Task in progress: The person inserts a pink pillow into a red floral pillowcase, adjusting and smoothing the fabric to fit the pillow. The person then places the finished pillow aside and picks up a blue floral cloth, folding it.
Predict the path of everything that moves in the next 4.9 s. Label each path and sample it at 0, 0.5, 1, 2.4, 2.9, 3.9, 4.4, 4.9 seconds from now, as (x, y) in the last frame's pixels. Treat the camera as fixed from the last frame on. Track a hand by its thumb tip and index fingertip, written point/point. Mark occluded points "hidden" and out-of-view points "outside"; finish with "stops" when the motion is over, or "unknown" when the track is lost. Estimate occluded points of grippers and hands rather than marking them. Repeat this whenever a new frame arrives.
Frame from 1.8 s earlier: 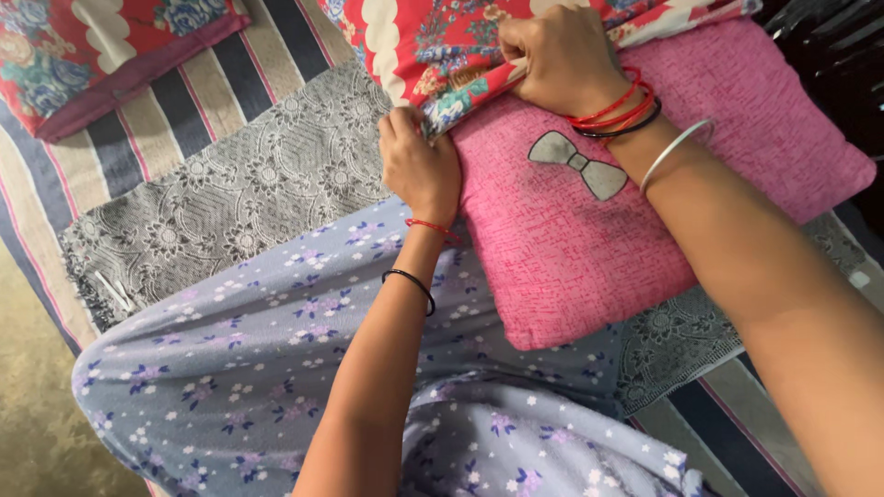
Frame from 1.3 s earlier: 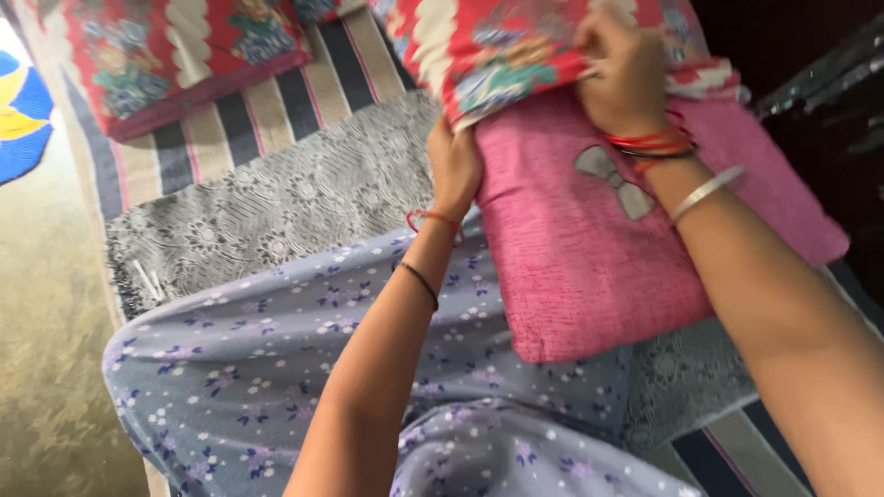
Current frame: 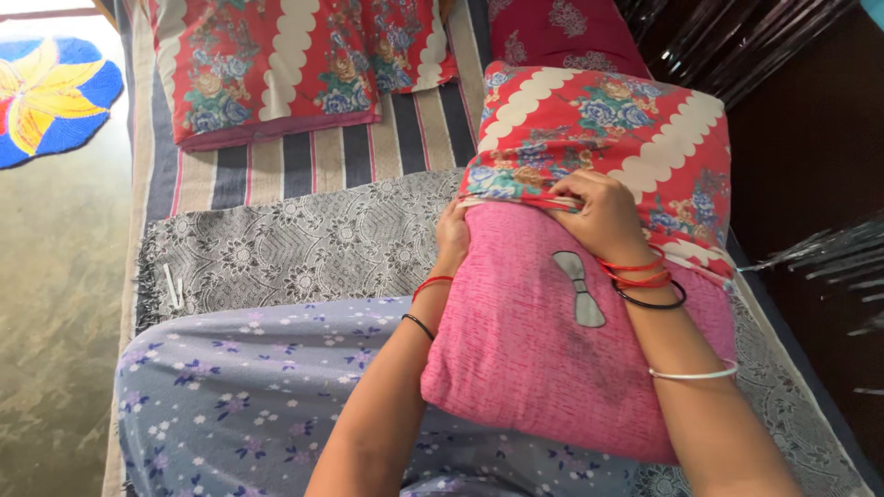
pink Mickey Mouse pillow: (566, 324) (556, 334) (561, 341) (571, 369) (583, 366) (599, 339) (470, 355) (420, 367)
red floral pillowcase: (608, 149) (590, 148) (578, 154) (563, 171) (575, 167) (557, 163) (515, 100) (454, 112)
left hand: (462, 200)/(466, 192) (470, 203)/(440, 204) (457, 237)/(451, 232) (465, 262)/(449, 256) (525, 275)/(520, 254) (563, 240)/(569, 212) (465, 181)/(457, 156) (434, 201)/(422, 176)
right hand: (547, 206)/(555, 193) (549, 199)/(559, 181) (517, 228)/(520, 211) (507, 259)/(512, 244) (568, 255)/(568, 240) (671, 206)/(666, 194) (497, 199)/(536, 167) (460, 216)/(486, 195)

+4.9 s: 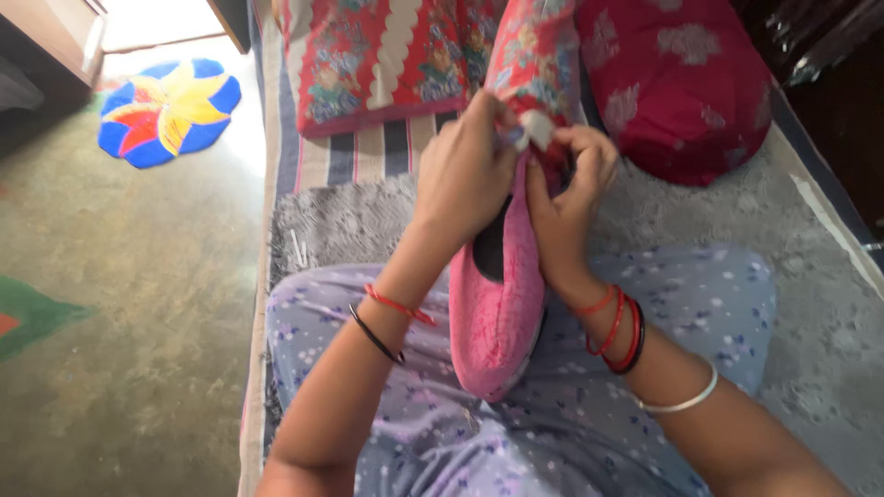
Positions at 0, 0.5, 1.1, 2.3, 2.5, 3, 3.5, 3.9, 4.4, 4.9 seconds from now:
pink Mickey Mouse pillow: (500, 297) (465, 278) (428, 268) (410, 314) (412, 317) (402, 316) (405, 318) (373, 311) (359, 309) (355, 307)
red floral pillowcase: (536, 62) (485, 61) (455, 105) (432, 169) (428, 173) (421, 166) (422, 166) (403, 166) (411, 180) (403, 186)
left hand: (516, 145)/(506, 122) (454, 147)/(440, 134) (393, 163)/(367, 169) (347, 221)/(327, 231) (373, 243)/(343, 229) (349, 237)/(342, 231) (362, 242)/(343, 247) (394, 276)/(380, 249) (499, 299)/(501, 280) (498, 336)/(520, 264)
right hand: (538, 163)/(563, 140) (468, 150)/(490, 134) (427, 127)/(426, 125) (455, 249)/(449, 245) (460, 259)/(454, 254) (440, 269)/(441, 256) (443, 268)/(449, 254) (461, 277)/(469, 272) (505, 266)/(514, 258) (518, 257)/(509, 261)

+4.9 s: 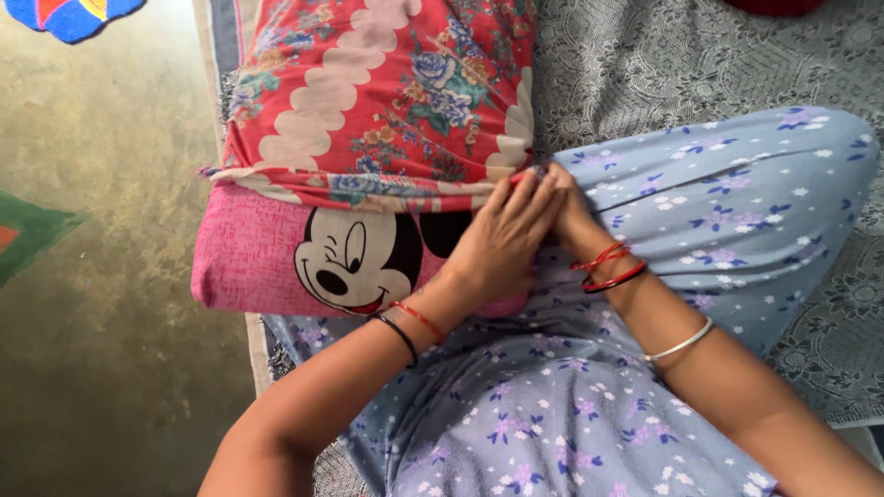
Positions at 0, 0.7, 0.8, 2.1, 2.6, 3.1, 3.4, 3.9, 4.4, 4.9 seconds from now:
pink Mickey Mouse pillow: (359, 260) (384, 181) (386, 171) (414, 220) (405, 235) (431, 255) (410, 260) (372, 249) (388, 230) (544, 220)
red floral pillowcase: (387, 97) (376, 35) (378, 31) (441, 63) (425, 100) (429, 95) (417, 95) (405, 89) (427, 75) outside
left hand: (530, 278)/(553, 191) (531, 110)/(538, 45) (533, 91)/(538, 23) (602, 165)/(615, 133) (560, 226)/(568, 168) (403, 172)/(397, 158) (371, 176)/(352, 176) (295, 190)/(281, 176) (293, 142)/(295, 149) outside
right hand: (542, 165)/(531, 171) (563, 84)/(585, 80) (554, 104)/(577, 103) (665, 126)/(674, 159) (645, 229)/(660, 222) (470, 228)/(471, 197) (425, 197)/(421, 183) (406, 197)/(398, 182) (392, 168)/(407, 167) (545, 57)/(549, 68)

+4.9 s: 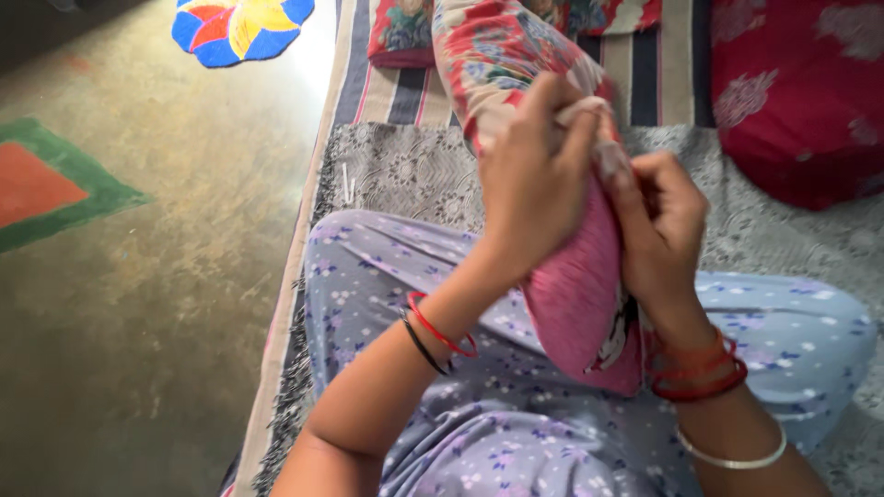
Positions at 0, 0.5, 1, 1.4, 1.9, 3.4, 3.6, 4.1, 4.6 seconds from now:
pink Mickey Mouse pillow: (583, 290) (570, 288) (471, 329) (481, 356) hidden hidden hidden hidden hidden
red floral pillowcase: (511, 69) (525, 93) (527, 214) (505, 226) (515, 233) (489, 218) (486, 228) (480, 245) (488, 235)
left hand: (583, 113)/(570, 113) (561, 140)/(545, 154) (457, 306)/(423, 282) (406, 313)/(413, 277) (403, 363)/(415, 355) (504, 169)/(492, 112) (496, 121)/(475, 71) (486, 166)/(461, 128) (497, 103)/(470, 57)
right hand: (614, 178)/(613, 187) (509, 328)/(627, 191) (452, 320)/(479, 274) (531, 325)/(530, 317) (518, 394)/(521, 385) (512, 178)/(534, 136) (500, 130)/(531, 85) (492, 185)/(509, 144) (506, 112)/(527, 71)

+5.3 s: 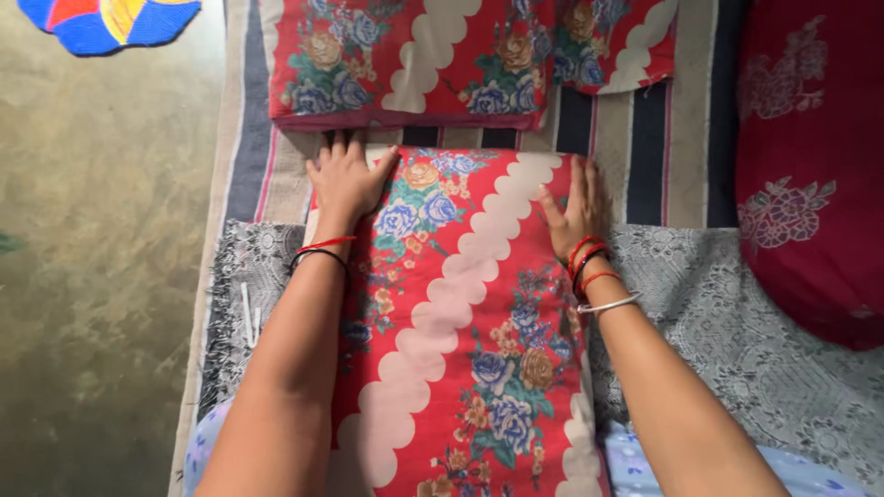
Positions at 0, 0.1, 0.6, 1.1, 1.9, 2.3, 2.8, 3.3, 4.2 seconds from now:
red floral pillowcase: (463, 324) (465, 329) (467, 365) (469, 368) (703, 486) (671, 427) outside outside outside
left hand: (395, 154)/(357, 124) (394, 159)/(352, 129) (396, 240)/(349, 199) (373, 319)/(323, 303) outside (611, 371)/(564, 342) outside outside outside
right hand: (540, 194)/(578, 159) (541, 196)/(580, 161) (546, 290)/(595, 259) (579, 357)/(606, 323) outside outside outside outside outside

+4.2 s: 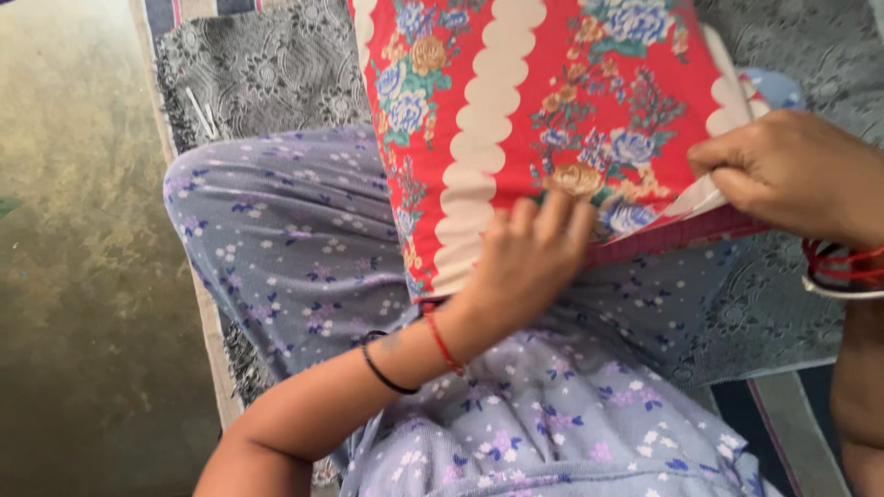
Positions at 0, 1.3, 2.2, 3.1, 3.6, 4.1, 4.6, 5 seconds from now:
red floral pillowcase: (552, 110) (536, 91) (536, 133) (543, 123) outside outside outside outside
left hand: (563, 231)/(564, 213) (514, 109)/(485, 45) (475, 85)/(438, 42) (411, 108)/(404, 113) outside outside outside outside
right hand: (716, 178)/(707, 175) (536, 100)/(559, 24) (516, 50)/outside outside outside outside outside outside

